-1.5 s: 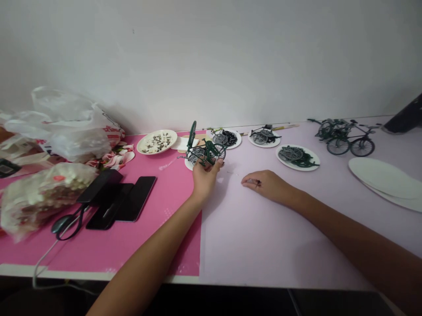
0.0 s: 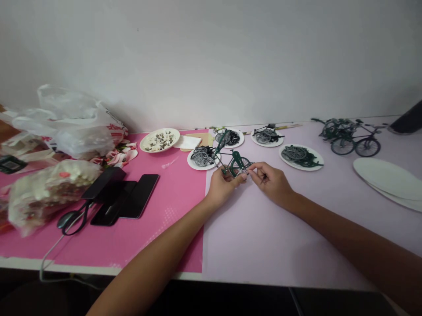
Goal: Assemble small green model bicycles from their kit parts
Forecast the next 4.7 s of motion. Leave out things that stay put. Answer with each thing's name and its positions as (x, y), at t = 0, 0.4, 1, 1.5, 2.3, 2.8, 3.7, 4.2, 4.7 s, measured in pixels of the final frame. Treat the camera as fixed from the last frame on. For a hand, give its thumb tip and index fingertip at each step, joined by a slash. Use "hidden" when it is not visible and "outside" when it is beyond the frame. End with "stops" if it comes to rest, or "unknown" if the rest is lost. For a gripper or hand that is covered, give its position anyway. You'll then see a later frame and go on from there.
green model bicycle: (232, 160) (233, 159) (235, 160) (234, 159) (234, 160) (234, 160) (231, 161) (226, 160) (222, 160)
left hand: (251, 174)/(238, 173) (252, 175)/(239, 173) (250, 177)/(235, 175) (251, 177)/(234, 177) (253, 178)/(234, 175) (253, 179)/(239, 166) (253, 176)/(242, 171) (251, 172)/(237, 170) (245, 167)/(236, 168)

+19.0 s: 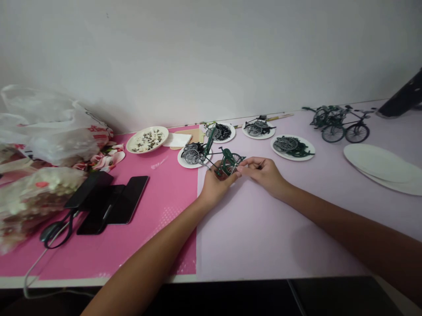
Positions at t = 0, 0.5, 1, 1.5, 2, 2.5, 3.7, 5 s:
green model bicycle: (222, 155) (223, 155) (224, 156) (225, 157) (225, 160) (223, 159) (224, 159) (229, 162)
left hand: (243, 172)/(233, 168) (240, 173)/(233, 167) (239, 175)/(233, 166) (237, 175)/(235, 166) (237, 175)/(236, 164) (239, 175)/(236, 169) (239, 175)/(235, 171) (239, 178)/(237, 178)
right hand: (238, 167)/(240, 168) (237, 168)/(238, 169) (238, 170)/(238, 171) (238, 171)/(239, 170) (238, 173)/(240, 172) (238, 174)/(240, 173) (237, 173)/(238, 174) (241, 178)/(241, 177)

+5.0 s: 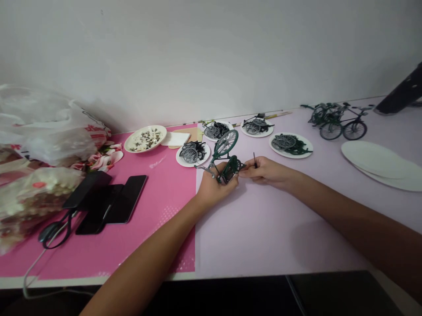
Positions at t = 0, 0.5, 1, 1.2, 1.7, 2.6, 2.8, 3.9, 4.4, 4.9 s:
green model bicycle: (227, 161) (228, 161) (224, 157) (221, 156) (216, 156) stops
small thin screwdriver: (255, 162) (254, 162) (254, 162) (254, 158) (249, 162) (250, 167) (250, 167) (244, 167) stops
left hand: (237, 177)/(235, 176) (237, 178)/(234, 178) (237, 175)/(233, 174) (236, 171)/(232, 172) (233, 168)/(228, 169) stops
right hand: (239, 176)/(240, 175) (238, 178)/(238, 177) (238, 178)/(239, 175) (242, 160)/(245, 169) (243, 163)/(242, 163) (242, 168)/(237, 169) (242, 167)/(237, 168) (239, 169)/(234, 166) (238, 166)/(247, 174) (237, 169)/(238, 171)

